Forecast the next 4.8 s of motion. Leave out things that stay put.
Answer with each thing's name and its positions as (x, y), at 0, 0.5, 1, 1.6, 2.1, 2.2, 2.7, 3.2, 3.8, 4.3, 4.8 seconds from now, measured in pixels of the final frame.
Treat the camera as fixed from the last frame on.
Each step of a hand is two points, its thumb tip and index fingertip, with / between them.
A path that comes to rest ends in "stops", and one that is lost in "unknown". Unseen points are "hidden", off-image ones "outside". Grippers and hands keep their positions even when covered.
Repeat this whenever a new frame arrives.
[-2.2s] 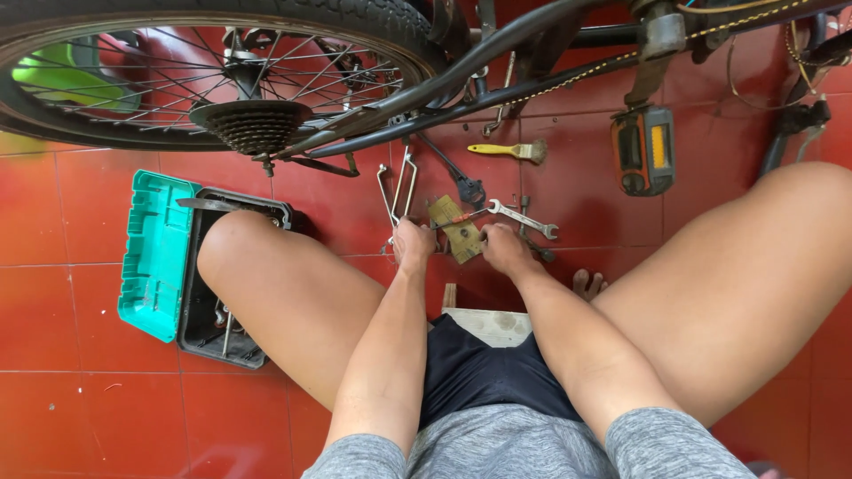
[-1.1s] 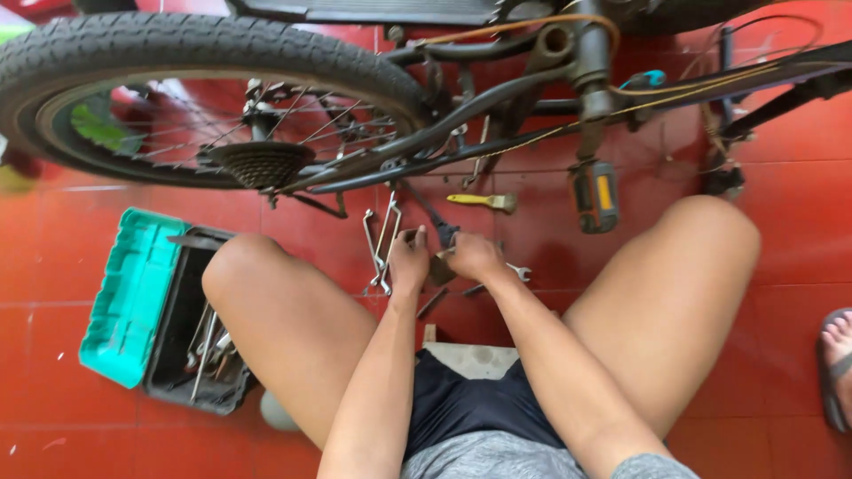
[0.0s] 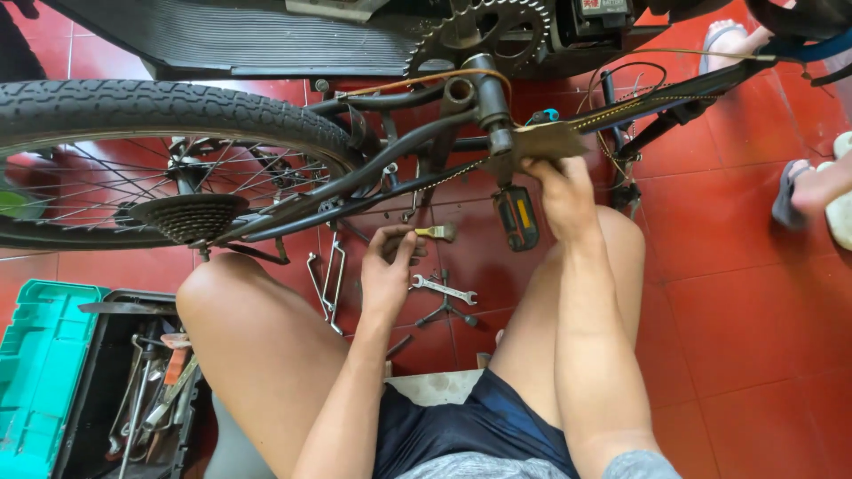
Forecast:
sheet of sandpaper: (546, 142) (549, 150) (548, 147) (525, 135) (616, 114) (584, 121) (534, 164) (582, 149) (598, 138) (617, 106) (464, 103)
left hand: (412, 237)/(412, 232) (410, 239)/(409, 232) (419, 244)/(419, 238) (427, 253)/(427, 247) (460, 225)/(461, 217) (491, 214)/(480, 193) (494, 207)/(485, 201) (514, 173)/(493, 143) (464, 93)/(456, 63) (466, 98)/(470, 75) (459, 100)/(449, 75)
right hand: (520, 164)/(522, 144) (513, 165)/(520, 147) (527, 166)/(523, 157) (529, 158)/(511, 161) (619, 125)/(624, 129) (587, 134)/(592, 130) (509, 183)/(511, 167) (545, 155)/(576, 128) (580, 140)/(557, 153) (612, 92)/(585, 113) (469, 90)/(466, 58)

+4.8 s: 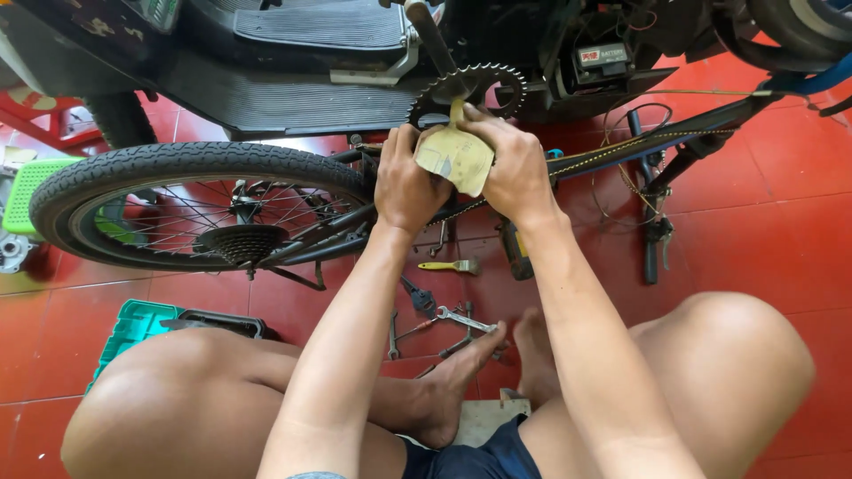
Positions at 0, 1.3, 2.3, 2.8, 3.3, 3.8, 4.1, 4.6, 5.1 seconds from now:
sheet of sandpaper: (454, 157) (458, 127) (524, 139) (486, 86) (541, 73) (545, 84) (537, 73) (538, 100) (528, 95)
bicycle crankset with chainring and pedals: (467, 104) (467, 104) (467, 104) (451, 115) (454, 116) (456, 119) (458, 118) (458, 120) (453, 122)
left hand: (450, 154)/(439, 135) (455, 159)/(440, 141) (438, 122)/(424, 139) (436, 133)/(420, 137) (402, 130)/(399, 113) (397, 129)/(396, 108) stops
right hand: (457, 146)/(455, 122) (472, 123)/(464, 119) (520, 149)/(518, 147) (490, 98)/(470, 67) (528, 94)/(514, 88) (537, 106)/(516, 99) (523, 95)/(503, 91) (529, 118)/(521, 124) (533, 112)/(511, 119)

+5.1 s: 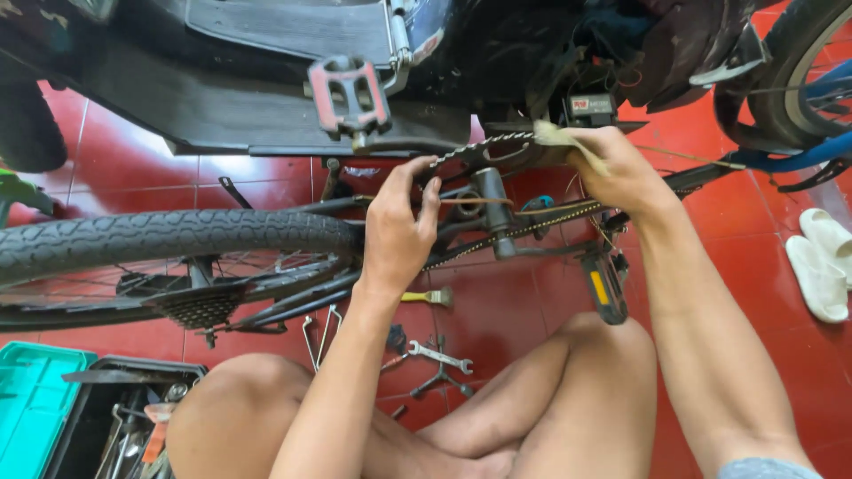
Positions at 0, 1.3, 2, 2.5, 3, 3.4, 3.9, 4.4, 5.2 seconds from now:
sheet of sandpaper: (564, 141) (588, 132) (569, 133) (551, 149) (631, 225) (490, 296) (519, 232) (552, 159) (563, 156)
left hand: (437, 180)/(436, 156) (438, 181)/(433, 154) (443, 193)/(429, 163) (444, 194)/(432, 162) (439, 196)/(430, 167) (475, 311)/(481, 303) (492, 293)/(477, 289) (477, 219)/(455, 154) (445, 200)/(439, 160)
right hand: (567, 158)/(545, 164) (571, 155)/(555, 157) (573, 155)/(547, 154) (567, 167)/(544, 165) (602, 236)/(601, 238) (536, 291)/(532, 291) (535, 281)/(531, 278) (569, 166)/(566, 147) (559, 171)/(559, 186)

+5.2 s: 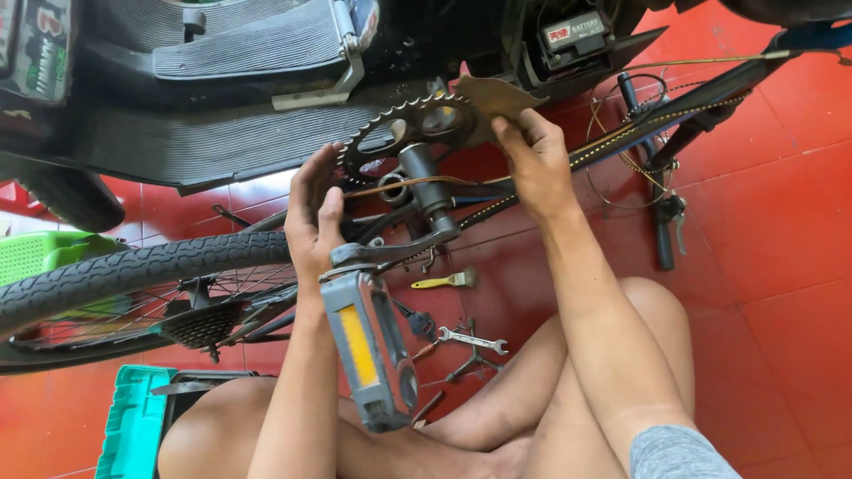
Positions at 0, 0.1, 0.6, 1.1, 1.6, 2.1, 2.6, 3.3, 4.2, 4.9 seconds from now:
sheet of sandpaper: (495, 104) (489, 118) (488, 109) (499, 96) (489, 115) (462, 93) (300, 167) (489, 82) (379, 79) (509, 96)
bicycle crankset with chainring and pedals: (410, 140) (413, 136) (416, 131) (415, 132) (419, 132) (418, 132) (421, 161) (411, 122) (394, 131) (398, 129)
left hand: (339, 185)/(327, 143) (325, 178)/(332, 142) (319, 172)/(332, 139) (328, 171)/(330, 138) (336, 170)/(338, 137) (335, 176)/(333, 143) (303, 185)/(245, 132) (327, 172)/(314, 134) (296, 181)/(289, 141) (306, 181)/(296, 150)
right hand: (497, 122)/(498, 139) (495, 134)/(486, 130) (500, 128)/(487, 115) (516, 108)/(507, 98) (495, 124)/(484, 121) (492, 92)/(468, 87) (355, 156)/(365, 151) (490, 99)/(478, 81) (423, 90)/(414, 84) (512, 86)/(498, 78)

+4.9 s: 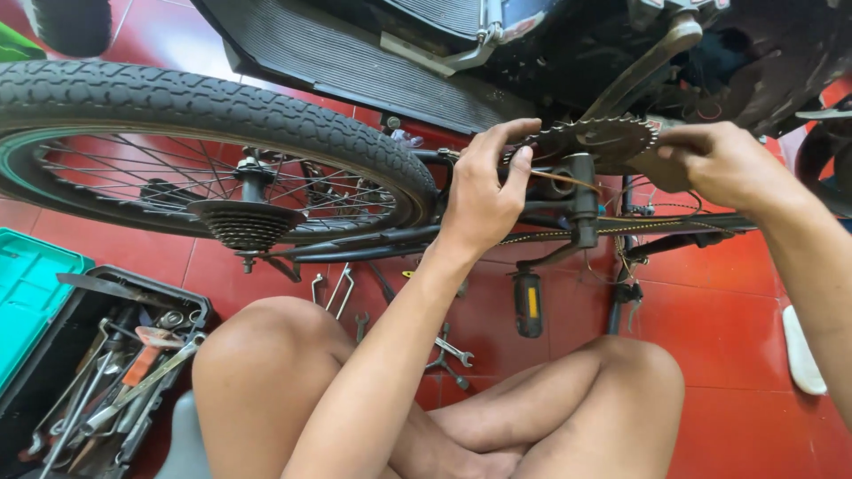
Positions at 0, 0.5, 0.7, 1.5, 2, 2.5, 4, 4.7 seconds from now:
sheet of sandpaper: (662, 162) (637, 131) (628, 126) (642, 171) (635, 133) hidden (653, 170) (678, 91)
bicycle crankset with chainring and pedals: (580, 146) (594, 147) (595, 148) (596, 153) (596, 156) (585, 171) (583, 144) (597, 147)
left hand: (526, 156)/(535, 125) (525, 156)/(541, 130) (527, 161)/(542, 133) (520, 140)/(538, 117) (542, 126)/(554, 95) (406, 108)/(392, 55) (390, 84)/(375, 28) (424, 104)/(414, 55)
right hand: (674, 157)/(656, 144) (682, 153)/(653, 134) (665, 152)/(646, 127) (665, 173)/(655, 170) (650, 149)/(649, 138) (540, 138)/(553, 143) (668, 163)/(655, 158) (730, 91)/(690, 87)

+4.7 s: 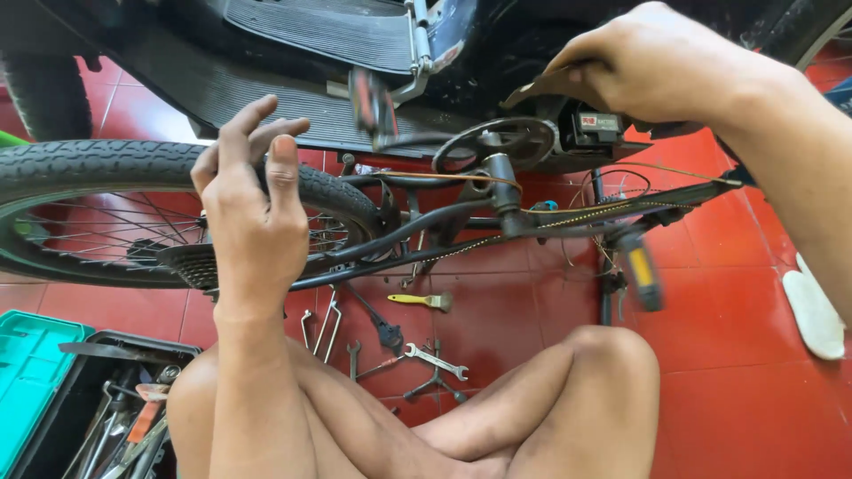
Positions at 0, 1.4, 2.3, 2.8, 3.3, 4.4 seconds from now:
sheet of sandpaper: (546, 87) (457, 263) (547, 258) (543, 258) (540, 274) hidden
bicycle crankset with chainring and pedals: (495, 149) (495, 149) (488, 156) (498, 158) (484, 151) (472, 223)
left hand: (286, 140)/(278, 101) (443, 257)/(446, 255) (481, 254)/(477, 238) (471, 217)/(477, 215) (441, 149)/(441, 139) (413, 406)/(391, 399)
right hand: (585, 79)/(556, 81) (490, 267)/(493, 244) (544, 256)/(564, 250) (541, 249)/(547, 244) (551, 262)/(539, 235) (428, 325)/(432, 323)

